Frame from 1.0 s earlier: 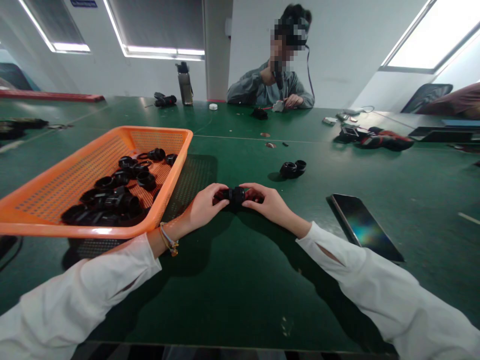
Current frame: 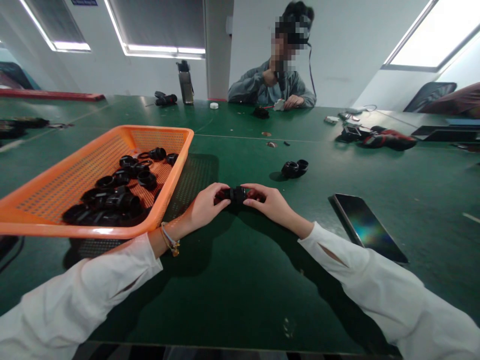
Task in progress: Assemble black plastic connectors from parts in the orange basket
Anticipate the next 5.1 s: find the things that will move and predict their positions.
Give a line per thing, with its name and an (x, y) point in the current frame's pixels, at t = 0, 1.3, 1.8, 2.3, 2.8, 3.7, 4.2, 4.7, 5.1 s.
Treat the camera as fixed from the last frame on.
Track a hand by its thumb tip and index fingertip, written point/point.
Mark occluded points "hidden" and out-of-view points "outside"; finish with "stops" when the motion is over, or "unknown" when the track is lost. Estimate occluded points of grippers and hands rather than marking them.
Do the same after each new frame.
left hand: (227, 201)/(230, 192) (228, 202)/(231, 193) (228, 202)/(230, 192) (228, 203)/(231, 193) (227, 203)/(231, 193) (227, 203)/(238, 188) stops
right hand: (243, 202)/(238, 189) (244, 200)/(238, 191) (243, 200)/(239, 191) (242, 200)/(239, 193) (243, 199)/(239, 195) (244, 197)/(241, 198) (244, 196)/(241, 198) (245, 207)/(237, 186) (244, 207)/(238, 191)

